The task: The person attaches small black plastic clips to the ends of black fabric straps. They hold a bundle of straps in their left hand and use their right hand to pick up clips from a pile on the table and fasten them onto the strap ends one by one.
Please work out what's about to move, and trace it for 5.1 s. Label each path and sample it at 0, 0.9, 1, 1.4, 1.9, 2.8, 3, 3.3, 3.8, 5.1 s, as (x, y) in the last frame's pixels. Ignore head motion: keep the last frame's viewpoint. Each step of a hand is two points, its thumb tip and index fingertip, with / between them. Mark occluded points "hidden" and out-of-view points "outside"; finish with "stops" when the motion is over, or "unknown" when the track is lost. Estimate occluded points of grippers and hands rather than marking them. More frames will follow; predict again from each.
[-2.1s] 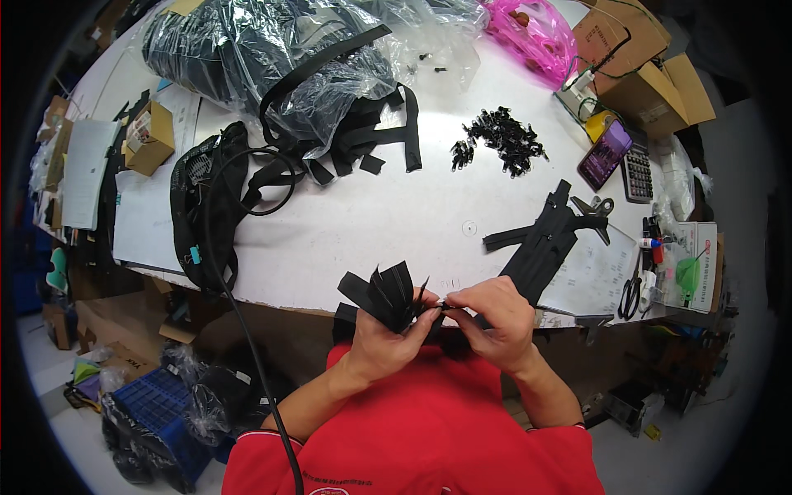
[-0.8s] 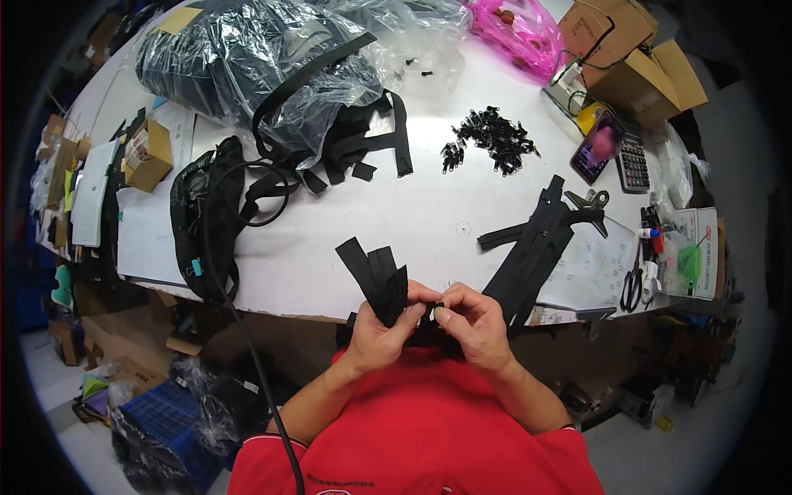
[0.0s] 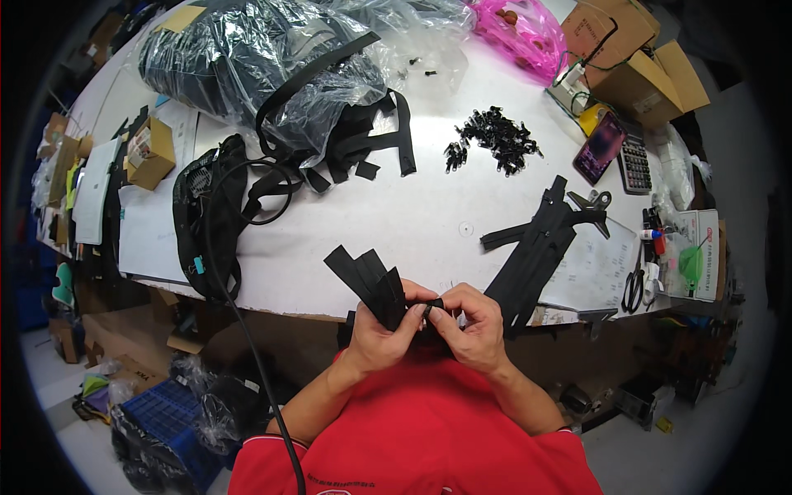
bundle of black straps: (375, 287) (374, 286) (375, 294) (376, 299) (387, 275) (370, 297) (374, 291) (379, 284) (381, 281) (380, 291)
left hand: (422, 307)/(429, 297) (422, 304)/(422, 295) (424, 310)/(423, 304) (425, 315)/(422, 309) (417, 290)/(421, 295) (421, 311)/(418, 300) (425, 312)/(428, 298) (420, 309)/(431, 297) (421, 304)/(428, 293) (424, 311)/(422, 307)
right hand: (432, 311)/(436, 310) (442, 297)/(442, 296) (442, 305)/(444, 302) (436, 322)/(441, 314) (424, 331)/(428, 322) (427, 318)/(427, 307) (434, 312)/(435, 304) stops

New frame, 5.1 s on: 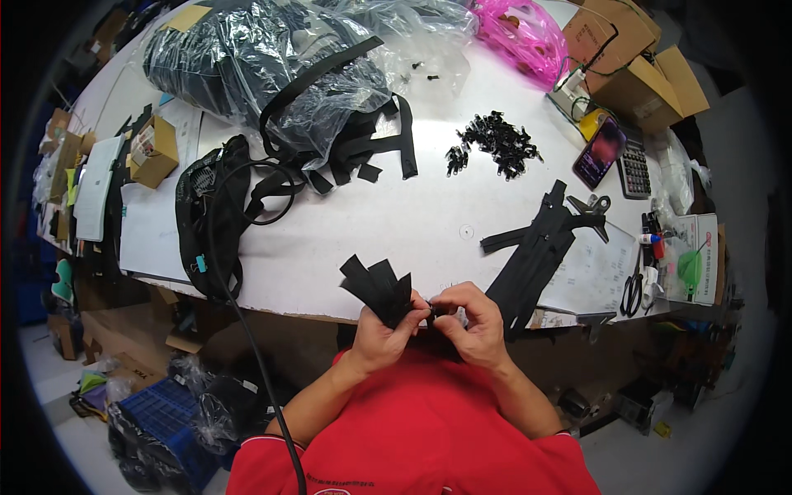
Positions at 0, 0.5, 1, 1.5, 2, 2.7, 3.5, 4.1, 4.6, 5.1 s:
bundle of black straps: (381, 292) (403, 278) (372, 278) (366, 282) (355, 279) (362, 284) (374, 294) (375, 293) (374, 287) (381, 282)
black fabric strap: (433, 318) (515, 275) hidden hidden hidden hidden hidden hidden hidden hidden
black fabric strap: hidden hidden (430, 313) (408, 310) (404, 311) (417, 317) (428, 317) stops
small black plastic clip: hidden hidden hidden hidden (459, 197) (432, 291) (443, 303) (437, 304) stops
left hand: (424, 312)/(422, 308) (424, 301)/(437, 281) (418, 299)/(423, 286) (408, 291)/(407, 290) (399, 295)/(403, 287) (415, 303)/(414, 290) (429, 312)/(426, 296) (424, 308)/(423, 294) (420, 302)/(427, 289) (422, 302)/(430, 292)
right hand: (436, 312)/(438, 304) (533, 270)/(543, 251) (457, 297)/(453, 285) (439, 199)/(436, 189) (464, 197)/(457, 196) (438, 295)/(437, 276) (447, 312)/(453, 270) (445, 306)/(451, 291) (436, 310)/(434, 308) (437, 308)/(437, 306)

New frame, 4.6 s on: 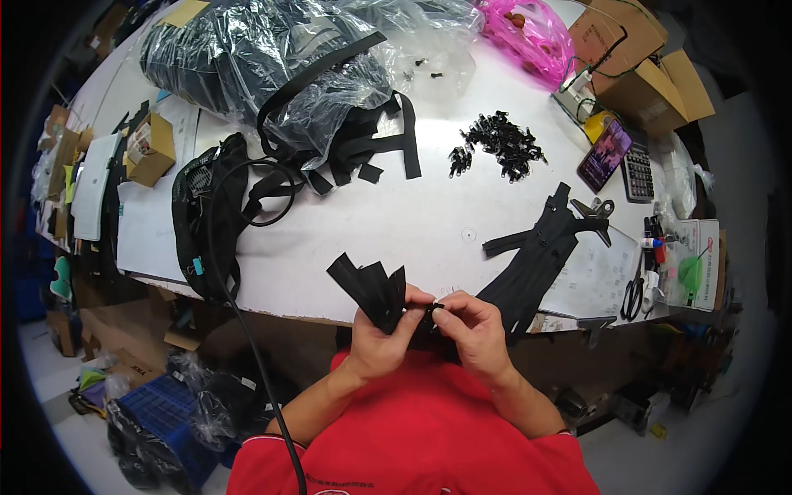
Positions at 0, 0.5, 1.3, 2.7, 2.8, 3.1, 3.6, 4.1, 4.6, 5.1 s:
bundle of black straps: (374, 292) (381, 286) (372, 291) (413, 297) (408, 298) (319, 289) (378, 292) (386, 312) (360, 299) (373, 290)
black fabric strap: (426, 322) (430, 321) (429, 318) (462, 308) (467, 306) (478, 297) (537, 272) stops
black fabric strap: hidden hidden hidden hidden hidden hidden (427, 322) (431, 317) (408, 316) (418, 324)
small black plastic clip: hidden hidden hidden hidden hidden hidden hidden hidden (464, 166) (478, 248)
left hand: (420, 308)/(428, 295) (422, 307)/(430, 297) (417, 307)/(423, 296) (438, 333)/(453, 321) (436, 335)/(449, 325) (368, 313)/(369, 303) (429, 324)/(427, 305) (413, 304)/(414, 300) (405, 307)/(405, 299) (416, 312)/(420, 307)
right hand: (436, 316)/(434, 313) (438, 314)/(437, 311) (429, 312)/(433, 310) (479, 275)/(478, 254) (487, 268)/(486, 249) (576, 261)/(576, 244) (444, 317)/(439, 299) (430, 290)/(426, 275) (470, 173)/(472, 170) (482, 253)/(485, 236)

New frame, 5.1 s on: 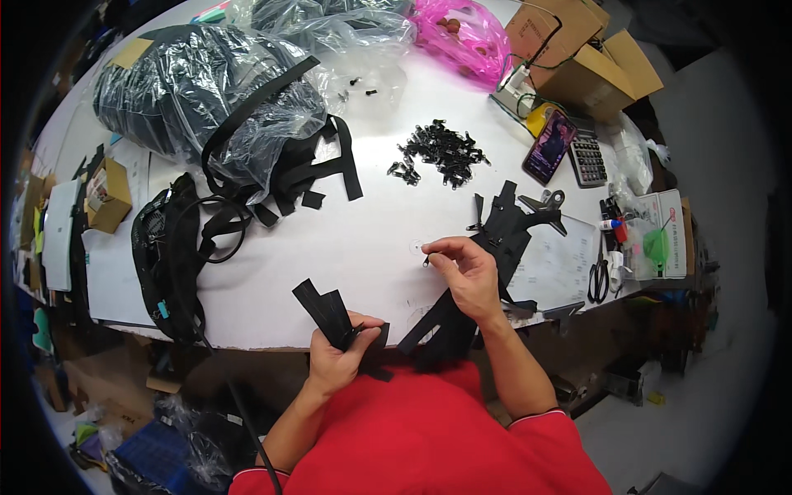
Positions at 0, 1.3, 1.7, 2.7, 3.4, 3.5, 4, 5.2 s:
bundle of black straps: (329, 314) (348, 332) (342, 327) (331, 319) (330, 325) (330, 325) (328, 336) (359, 316)
black fabric strap: (377, 342) (384, 349) (383, 348) (387, 348) (388, 341) (387, 342) (387, 347) (424, 327)
small black plastic clip: (427, 259) (403, 337) (401, 337) (397, 335) (394, 327) (393, 328) (393, 332) hidden
left hand: (374, 330)/(377, 325) (394, 343)/(392, 332) (394, 343)/(391, 332) (382, 335)/(390, 327) (380, 333)/(386, 323) (379, 334)/(385, 326) (376, 336)/(383, 329) (397, 342)/(394, 328)
right hand: (431, 263)/(432, 247) (406, 346)/(407, 330) (408, 342)/(407, 330) (400, 343)/(399, 343) (391, 337)/(397, 335) (390, 337)/(396, 335) (390, 340)/(396, 339) (428, 321)/(428, 302)

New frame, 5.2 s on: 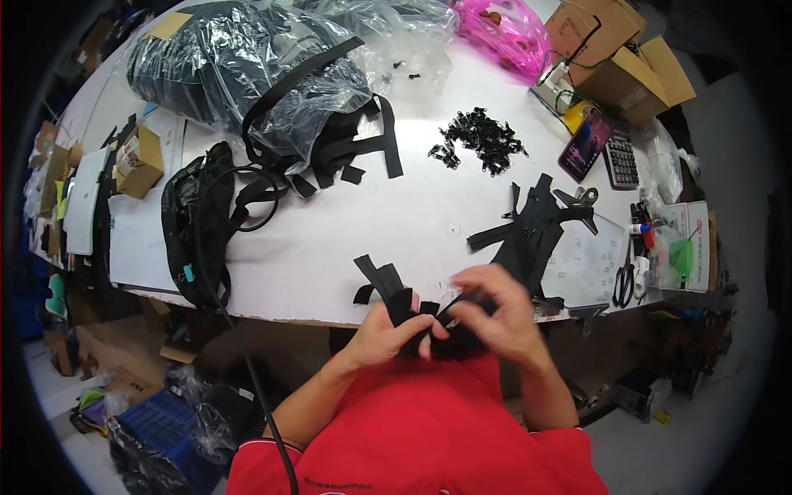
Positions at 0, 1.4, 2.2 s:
bundle of black straps: (391, 293) (361, 290) (364, 299)
black fabric strap: hidden (414, 313) (401, 324)
left hand: (427, 322)/(425, 309) (412, 319)/(410, 296) (401, 306)/(396, 305)
right hand: (460, 304)/(462, 284) (440, 322)/(436, 301) (456, 176)/(456, 167)

